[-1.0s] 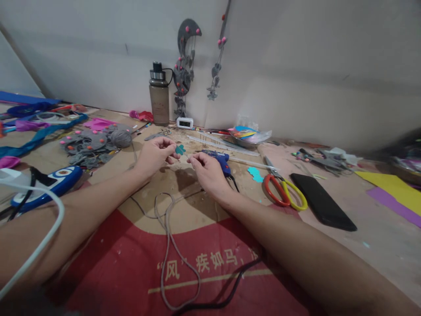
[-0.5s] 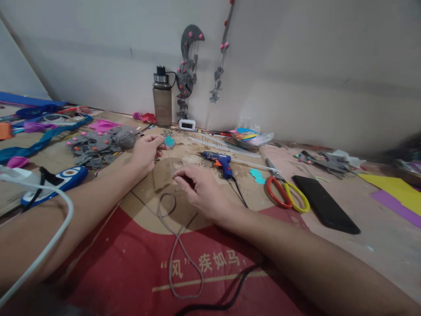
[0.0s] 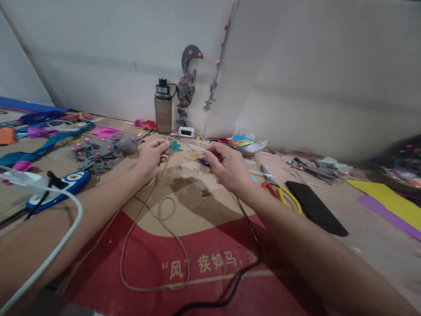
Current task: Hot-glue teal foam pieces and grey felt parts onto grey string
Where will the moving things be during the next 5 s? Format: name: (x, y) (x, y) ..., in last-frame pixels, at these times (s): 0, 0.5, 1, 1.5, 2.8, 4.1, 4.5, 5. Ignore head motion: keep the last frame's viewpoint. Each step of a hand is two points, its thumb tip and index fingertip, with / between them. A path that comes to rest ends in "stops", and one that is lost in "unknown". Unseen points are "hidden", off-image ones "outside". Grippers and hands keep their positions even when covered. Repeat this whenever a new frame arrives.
teal foam and grey felt star on grey string: (175, 146) (178, 148) (178, 150) (178, 154) (180, 152) stops
blue hot glue gun: (207, 162) (218, 165) (216, 167) (221, 156) (210, 156) (204, 161) stops
left hand: (171, 144)/(168, 145) (174, 145)/(171, 148) (174, 148)/(171, 150) (175, 151)/(171, 153) (177, 149)/(174, 152) (179, 151)/(177, 155) stops
right hand: (206, 153)/(205, 160) (217, 171)/(222, 176) (215, 173)/(221, 179) (220, 164)/(221, 164) (206, 169)/(204, 164) (201, 172)/(201, 162) stops

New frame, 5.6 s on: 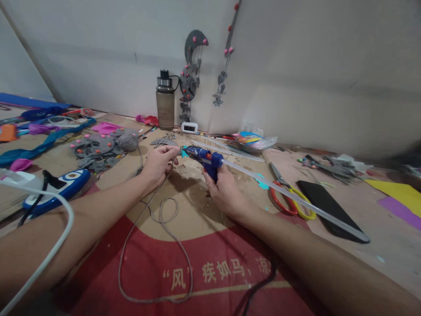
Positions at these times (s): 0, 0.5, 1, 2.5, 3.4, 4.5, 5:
teal foam and grey felt star on grey string: (184, 152) (184, 153) (184, 153) (183, 152) (188, 152) (191, 153) (193, 156)
blue hot glue gun: (209, 158) (209, 159) (209, 159) (208, 159) (219, 160) (226, 164) (226, 164)
left hand: (182, 148)/(178, 153) (181, 148)/(179, 152) (181, 148)/(179, 153) (180, 148)/(178, 152) (183, 151)/(183, 152) (188, 151)/(187, 155) (190, 153)/(189, 156)
right hand: (205, 172)/(204, 162) (206, 172)/(204, 160) (206, 172)/(204, 161) (205, 173)/(203, 161) (217, 159)/(225, 166) (192, 155)/(193, 160) (193, 155)/(197, 161)

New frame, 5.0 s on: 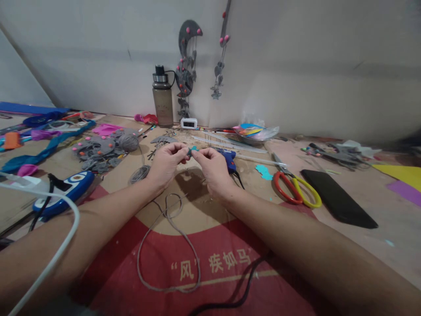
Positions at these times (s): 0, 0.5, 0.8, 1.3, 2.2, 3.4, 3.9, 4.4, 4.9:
teal foam and grey felt star on grey string: (193, 151) (193, 153) (196, 153) (195, 154) (194, 156) (193, 154) (176, 146) (171, 141) (179, 147)
left hand: (190, 149)/(189, 151) (192, 150)/(190, 154) (193, 151)/(194, 152) (194, 152)/(192, 155) (192, 154)/(191, 157) (191, 151)/(189, 153) (175, 143)/(174, 144) (169, 138)/(165, 140) (177, 143)/(174, 144)
right hand: (193, 150)/(197, 156) (194, 151)/(194, 153) (198, 150)/(199, 154) (195, 153)/(195, 155) (194, 156)/(193, 160) (193, 155)/(193, 154) (196, 151)/(195, 157) (220, 137)/(224, 150) (225, 161)/(229, 164)

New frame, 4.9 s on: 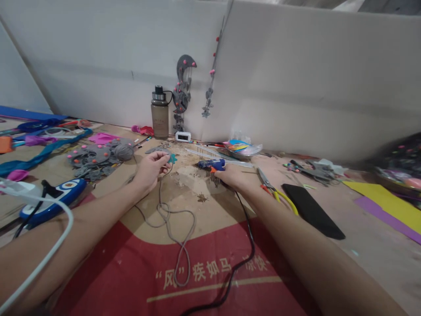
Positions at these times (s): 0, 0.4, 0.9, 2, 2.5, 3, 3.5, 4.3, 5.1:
teal foam and grey felt star on grey string: (172, 159) (173, 157) (173, 158) (174, 160) (174, 160) (174, 160) (175, 160) (182, 163) (187, 169)
blue hot glue gun: (215, 165) (205, 153) (198, 160) (197, 162) (197, 161) (196, 161) (199, 159) (214, 167) (214, 167)
left hand: (171, 156)/(168, 157) (171, 156)/(169, 158) (172, 155)/(169, 158) (173, 157)/(170, 159) (173, 157)/(171, 160) (173, 157)/(170, 160) (174, 158)/(172, 160) (180, 160)/(178, 163) (185, 167)/(184, 169)
right hand: (215, 173)/(218, 176) (200, 170)/(199, 159) (199, 176)/(196, 166) (198, 178)/(195, 170) (199, 177)/(195, 170) (199, 177)/(195, 169) (201, 175)/(198, 168) (198, 170)/(201, 164) (193, 167)/(193, 169)

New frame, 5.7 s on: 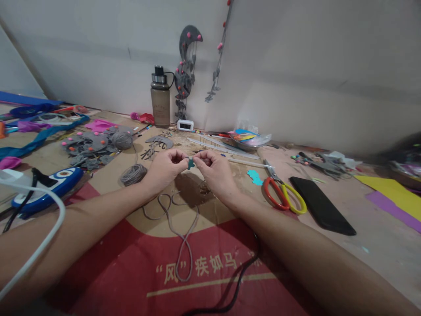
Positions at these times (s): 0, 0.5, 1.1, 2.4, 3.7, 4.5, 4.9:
teal foam and grey felt star on grey string: (191, 162) (193, 166) (193, 169) stops
left hand: (190, 161)/(188, 163) (194, 163)/(193, 160) (194, 167)/(194, 167) (192, 172)/(192, 173) stops
right hand: (195, 158)/(193, 160) (196, 161)/(196, 165) (195, 162)/(195, 166) (195, 168)/(195, 172) (193, 168)/(192, 171) (196, 167)/(194, 168) (196, 166)/(195, 168)

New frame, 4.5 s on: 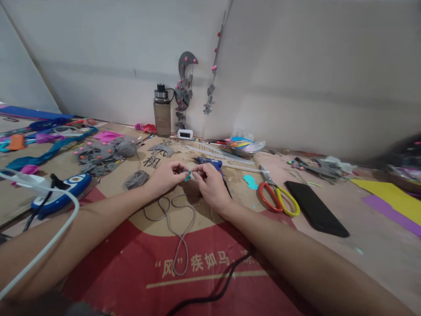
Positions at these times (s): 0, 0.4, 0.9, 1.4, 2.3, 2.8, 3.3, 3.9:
teal foam and grey felt star on grey string: (189, 176) (191, 177) (192, 177) (191, 178) (166, 153) (168, 147) (174, 152) (173, 152)
blue hot glue gun: (212, 163) (212, 163) (212, 163) (212, 163) (212, 163) (212, 163) (214, 163) (202, 153)
left hand: (190, 174)/(189, 173) (190, 175)/(190, 176) (190, 176)/(191, 179) (188, 176)/(191, 177) (165, 148)/(164, 149) (165, 144)/(163, 145) (174, 151)/(172, 151) (172, 150)/(170, 152)
right hand: (194, 172)/(192, 173) (194, 171)/(193, 173) (194, 172)/(193, 174) (192, 173)/(190, 174) (187, 175)/(180, 175) (209, 160)/(214, 161) (214, 170)/(216, 174) (200, 169)/(198, 159)

